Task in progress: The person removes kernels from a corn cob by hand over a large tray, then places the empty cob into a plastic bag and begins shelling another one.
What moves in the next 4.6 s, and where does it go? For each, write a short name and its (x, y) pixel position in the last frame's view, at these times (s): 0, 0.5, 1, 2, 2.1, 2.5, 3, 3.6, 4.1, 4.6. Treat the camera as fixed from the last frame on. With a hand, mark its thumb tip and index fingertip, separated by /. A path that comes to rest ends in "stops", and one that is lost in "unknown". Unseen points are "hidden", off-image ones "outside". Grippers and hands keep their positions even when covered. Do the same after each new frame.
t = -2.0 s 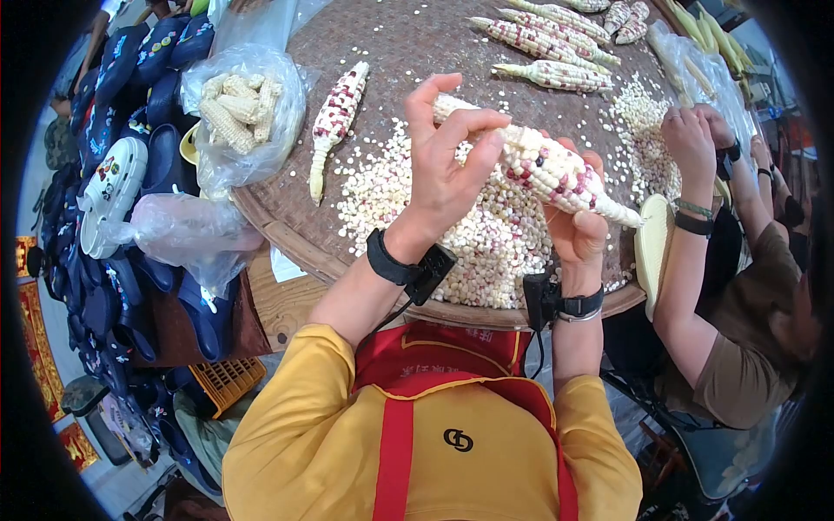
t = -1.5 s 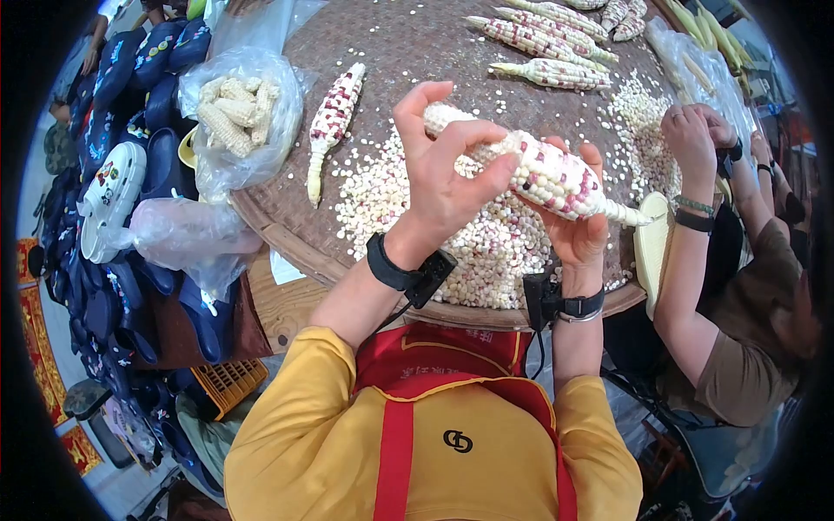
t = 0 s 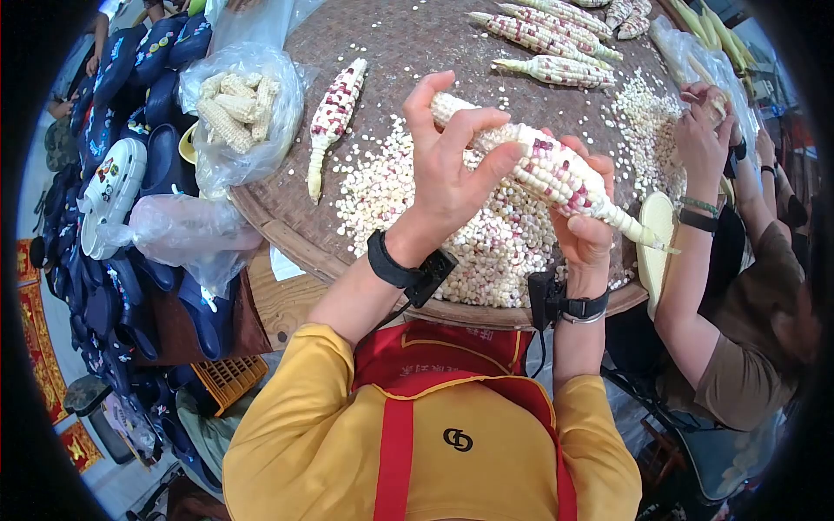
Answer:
left hand: (517, 150)/(499, 123) (500, 143)/(499, 125) (501, 140)/(499, 127) (490, 135)/(498, 118) (494, 135)/(495, 114) (512, 143)/(499, 128) (502, 138)/(499, 125) (478, 126)/(480, 123) (511, 139)/(497, 120) (497, 139)/(498, 124)
right hand: (569, 226)/(591, 156) (573, 220)/(595, 160) (585, 219)/(592, 152) (584, 215)/(595, 153) (587, 216)/(600, 154) (573, 226)/(596, 165) (569, 232)/(593, 173) (574, 209)/(572, 146) (569, 217)/(596, 150) unknown

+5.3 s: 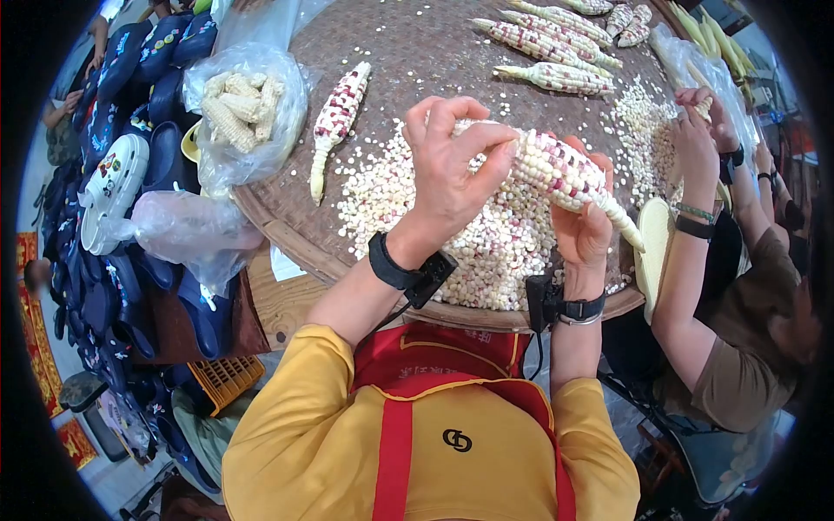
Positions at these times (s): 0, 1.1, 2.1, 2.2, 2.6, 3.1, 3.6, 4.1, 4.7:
left hand: (501, 149)/(507, 135) (513, 152)/(503, 136) (503, 144)/(507, 133) (496, 141)/(503, 131) (506, 145)/(512, 136) (509, 155)/(519, 142) (528, 163)/(518, 142) (497, 137)/(506, 131) (515, 149)/(508, 133)

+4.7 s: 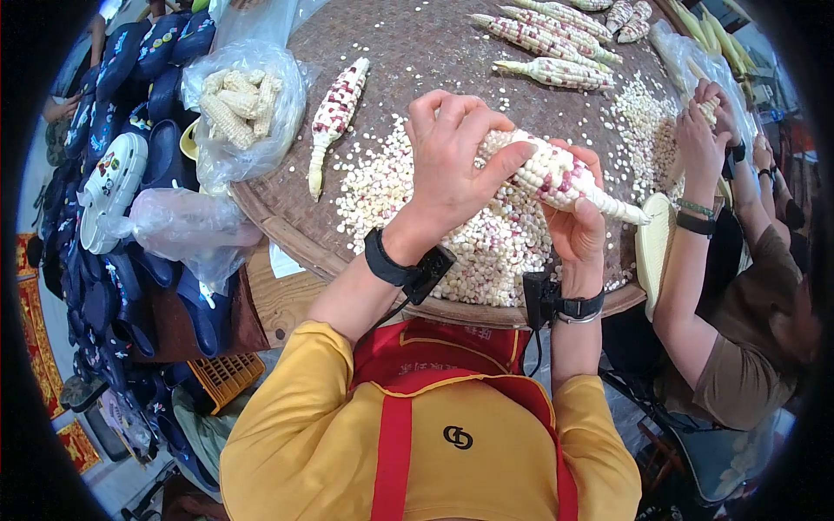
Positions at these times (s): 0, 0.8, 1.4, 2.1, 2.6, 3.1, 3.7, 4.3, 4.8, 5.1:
left hand: (514, 143)/(507, 127) (516, 145)/(512, 129) (512, 141)/(510, 136) (490, 134)/(502, 130) (509, 138)/(505, 126) (520, 150)/(507, 131) (502, 135)/(504, 130) (507, 138)/(507, 128) (511, 140)/(508, 130) (505, 138)/(507, 131)
right hand: (582, 199)/(571, 147) (582, 200)/(583, 146) (590, 206)/(588, 153) (601, 177)/(559, 145) (577, 196)/(564, 144) (578, 191)/(564, 142) (586, 186)/(570, 140) (583, 191)/(573, 143) (571, 205)/(577, 147) (570, 202)/(576, 144)

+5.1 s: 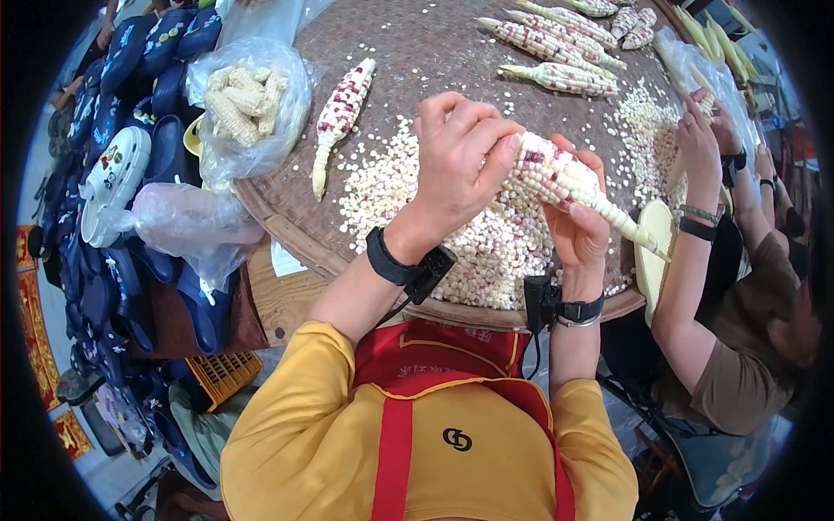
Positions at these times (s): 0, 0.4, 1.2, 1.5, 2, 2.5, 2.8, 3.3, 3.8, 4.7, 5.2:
right hand: (574, 207)/(580, 149) (603, 209)/(581, 150) (593, 186)/(566, 146) (571, 205)/(566, 146) (576, 200)/(562, 147) (573, 207)/(573, 148) (573, 214)/(581, 147) (585, 209)/(569, 146) (582, 201)/(568, 144) (610, 189)/(580, 145) (594, 190)/(572, 147)

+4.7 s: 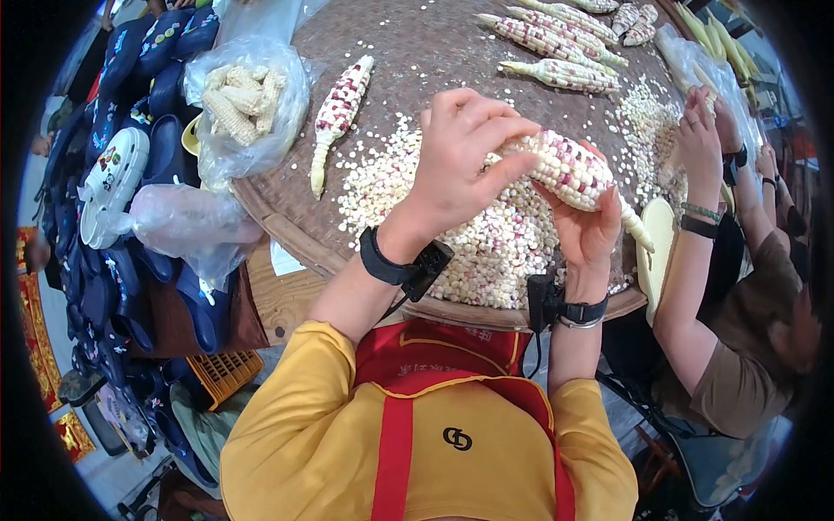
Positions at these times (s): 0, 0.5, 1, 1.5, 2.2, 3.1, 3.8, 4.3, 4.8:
white and purple corn cob: (549, 159) (541, 159) (550, 162) (543, 163) (545, 164) (540, 167) stops
left hand: (520, 147)/(526, 130) (509, 133)/(513, 129) (516, 152)/(525, 137) (530, 160)/(519, 134) (517, 146)/(519, 138) (517, 144)/(516, 136) (505, 136)/(507, 135) (510, 136)/(510, 130) (513, 141)/(518, 134)
right hand: (613, 188)/(581, 143) (597, 189)/(574, 145) (602, 203)/(594, 144) (604, 197)/(571, 143) (582, 203)/(579, 141) unknown

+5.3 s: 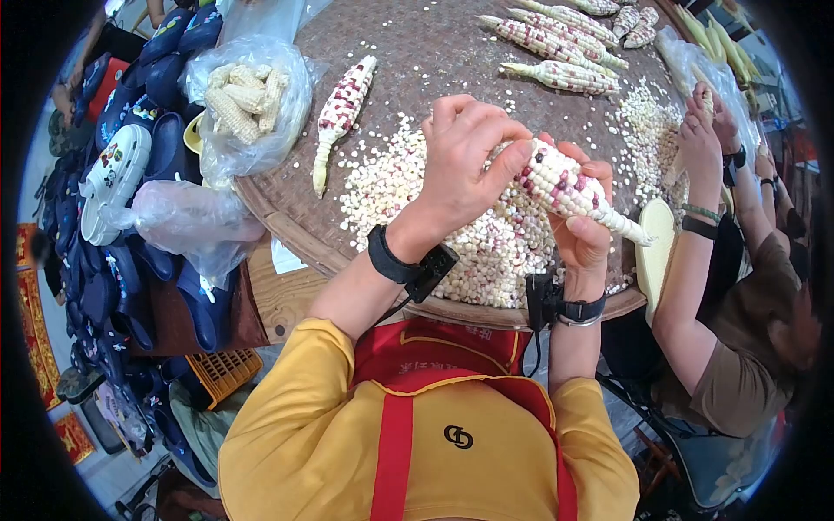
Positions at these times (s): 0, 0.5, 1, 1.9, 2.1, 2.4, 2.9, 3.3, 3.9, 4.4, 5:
left hand: (525, 150)/(520, 139) (502, 135)/(513, 132) (538, 165)/(526, 136) (535, 165)/(524, 134) (522, 148)/(523, 134) (517, 140)/(518, 131) (514, 137)/(508, 128) (516, 142)/(508, 133) (534, 160)/(521, 136) (518, 149)/(520, 136) (532, 162)/(525, 133)
right hand: (570, 221)/(588, 165) (587, 216)/(591, 151) (617, 202)/(588, 146) (596, 200)/(587, 147) (592, 204)/(591, 146) (577, 212)/(595, 149) (577, 202)/(569, 149) (570, 205)/(568, 149) (584, 194)/(577, 145) (581, 189)/(574, 147) (596, 190)/(577, 144)

